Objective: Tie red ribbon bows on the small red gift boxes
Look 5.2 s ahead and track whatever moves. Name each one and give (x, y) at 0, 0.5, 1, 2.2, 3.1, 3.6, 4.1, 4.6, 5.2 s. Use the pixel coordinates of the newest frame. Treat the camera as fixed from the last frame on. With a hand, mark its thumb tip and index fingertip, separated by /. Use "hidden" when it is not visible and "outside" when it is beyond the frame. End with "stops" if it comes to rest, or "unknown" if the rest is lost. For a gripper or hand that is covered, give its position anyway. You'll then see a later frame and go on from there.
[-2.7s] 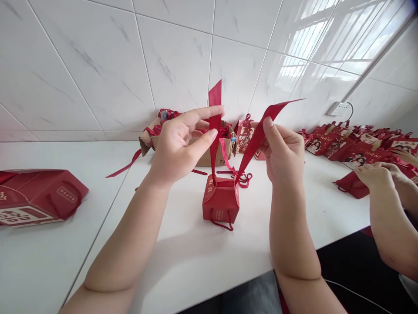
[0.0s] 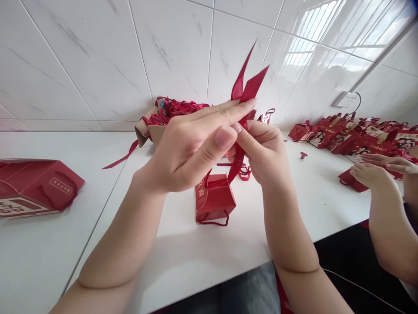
small red gift box: (214, 198) (213, 197) (210, 195) (216, 192) (204, 178) (205, 183) (205, 182) (205, 183) (204, 192)
red satin ribbon: (242, 118) (238, 128) (228, 141) (217, 177) (207, 164) (208, 168) (209, 168) (210, 171) (213, 175)
left hand: (232, 129)/(267, 107) (227, 133)/(257, 127) unknown
right hand: (235, 124)/(230, 146) (242, 116)/(227, 129) (233, 127)/(231, 141) (280, 181)/(275, 187) (216, 165)/(238, 143) (214, 172)/(213, 171) (219, 169)/(220, 174) (224, 164)/(225, 177) (224, 179)/(228, 185)

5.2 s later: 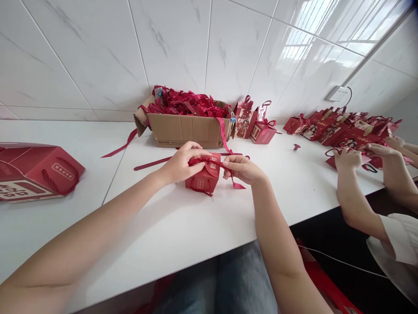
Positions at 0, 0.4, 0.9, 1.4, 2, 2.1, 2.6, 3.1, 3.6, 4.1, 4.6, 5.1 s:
small red gift box: (203, 175) (206, 176) (203, 176) (206, 177) (207, 181) (207, 181) (205, 181) (204, 182) (203, 182) (202, 181) (201, 183) (199, 186)
red satin ribbon: (212, 160) (215, 159) (210, 158) (208, 156) (209, 157) (209, 156) (204, 154) (204, 156) (204, 156) (204, 158) (202, 168) (201, 169)
left hand: (205, 163)/(211, 157) (209, 166)/(212, 161) (202, 153)/(206, 153) (204, 152)/(206, 153) (208, 155)/(207, 162) (207, 154)/(205, 158) (212, 156)/(207, 159) (210, 154)/(207, 158) (211, 157)/(207, 160) (200, 169)/(193, 171) (195, 173)/(190, 172) (196, 174)/(191, 173)
right hand: (223, 162)/(226, 169) (229, 162)/(222, 162) (215, 162)/(212, 161) (211, 161)/(211, 160) (207, 164)/(209, 163) (207, 163)/(207, 162) (206, 162)/(208, 166) (204, 164)/(202, 163) (203, 163)/(199, 164) (205, 163)/(202, 164) (205, 171)/(202, 173) (204, 172)/(199, 171)

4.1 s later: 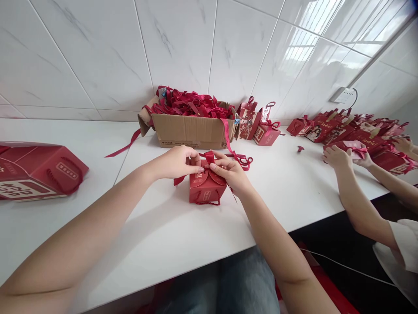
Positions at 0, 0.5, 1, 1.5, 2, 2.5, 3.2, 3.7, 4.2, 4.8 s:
red satin ribbon: (208, 160) (207, 169) (205, 171) (204, 162) (205, 164) (206, 161) (203, 163) (204, 162) (207, 161) (209, 161)
left hand: (205, 170)/(198, 172) (200, 174)/(194, 174) (201, 175)/(196, 174) (196, 169)/(191, 168) (207, 157)/(211, 157) (207, 166)/(197, 170) (208, 167)/(203, 164) (206, 164)/(205, 158) (207, 159)/(205, 154) (206, 165)/(203, 171)
right hand: (210, 165)/(207, 166) (210, 172)/(206, 175) (209, 174)/(203, 173) (207, 165)/(203, 165) (204, 171)/(203, 181) (204, 167)/(206, 167) (207, 165)/(207, 168) (206, 171)/(208, 173) (211, 163)/(208, 166) (209, 164)/(207, 167)

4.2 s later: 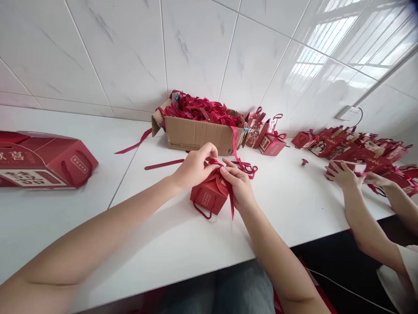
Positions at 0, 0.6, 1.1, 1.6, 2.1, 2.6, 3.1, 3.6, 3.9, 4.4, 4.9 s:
small red gift box: (211, 191) (209, 191) (211, 181) (213, 182) (214, 183) (217, 192) stops
red satin ribbon: (217, 167) (218, 167) (217, 167) (216, 166) (216, 168) (221, 175) stops
left hand: (217, 164)/(215, 159) (215, 170)/(211, 176) (212, 164)/(216, 165) (211, 163)/(213, 165) (212, 166)/(214, 169) (214, 175)/(216, 179) (215, 173)/(215, 176) (213, 176)/(213, 179) (211, 176)/(218, 174) (213, 175)/(218, 178) (213, 173)/(218, 176)
right hand: (220, 169)/(217, 171) (218, 169)/(215, 172) (219, 169)/(213, 167) (218, 169)/(214, 166) (229, 169)/(230, 164) (230, 169)/(228, 172) (221, 180)/(221, 182) (222, 179)/(220, 179) (222, 179)/(222, 180) (233, 176)/(244, 183) (235, 187)/(233, 179)

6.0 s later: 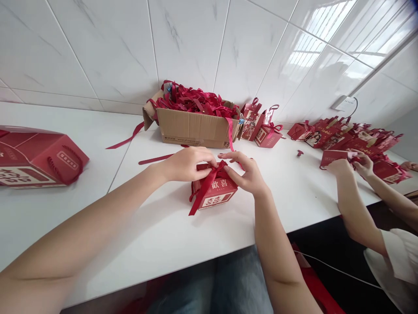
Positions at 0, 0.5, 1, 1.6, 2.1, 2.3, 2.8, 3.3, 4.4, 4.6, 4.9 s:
left hand: (210, 169)/(215, 170) (208, 167)/(211, 170) (207, 167)/(209, 171) (204, 169)/(201, 173) (209, 166)/(209, 169) (207, 166)/(204, 170) (204, 161)/(203, 169) (206, 162)/(210, 160) (213, 160)/(207, 163) (213, 161)/(207, 162) (215, 152)/(209, 155)
right hand: (226, 168)/(222, 159) (231, 169)/(215, 177) (232, 170)/(215, 175) (233, 172)/(215, 173) (226, 170)/(216, 169) (227, 175)/(213, 172) (227, 176)/(221, 165) (229, 167)/(230, 158) (232, 157)/(231, 158) stops

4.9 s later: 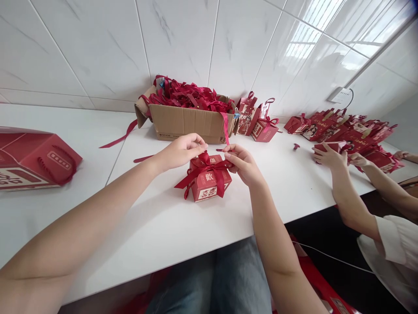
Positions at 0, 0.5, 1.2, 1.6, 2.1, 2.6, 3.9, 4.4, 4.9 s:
small red gift box: (210, 179) (209, 179) (209, 179) (209, 181) (208, 179) (208, 179) (210, 158) (200, 146) (210, 145)
red satin ribbon: (208, 167) (208, 166) (207, 167) (208, 164) (207, 164) (206, 164) (208, 156) (199, 142) (209, 142)
left hand: (209, 147)/(204, 150) (206, 143)/(202, 158) (205, 166)/(206, 160) (205, 157)/(205, 156) (200, 155)/(202, 155) (200, 154)/(203, 156) (203, 164)/(204, 147) (204, 168)/(195, 142) unknown
right hand: (225, 154)/(225, 154) (222, 157)/(223, 155) (222, 170)/(223, 159) (212, 168)/(214, 159) (209, 163)/(213, 166) (209, 165)/(212, 168) (216, 172)/(221, 136) (209, 164)/(226, 134) (209, 163)/(232, 138)

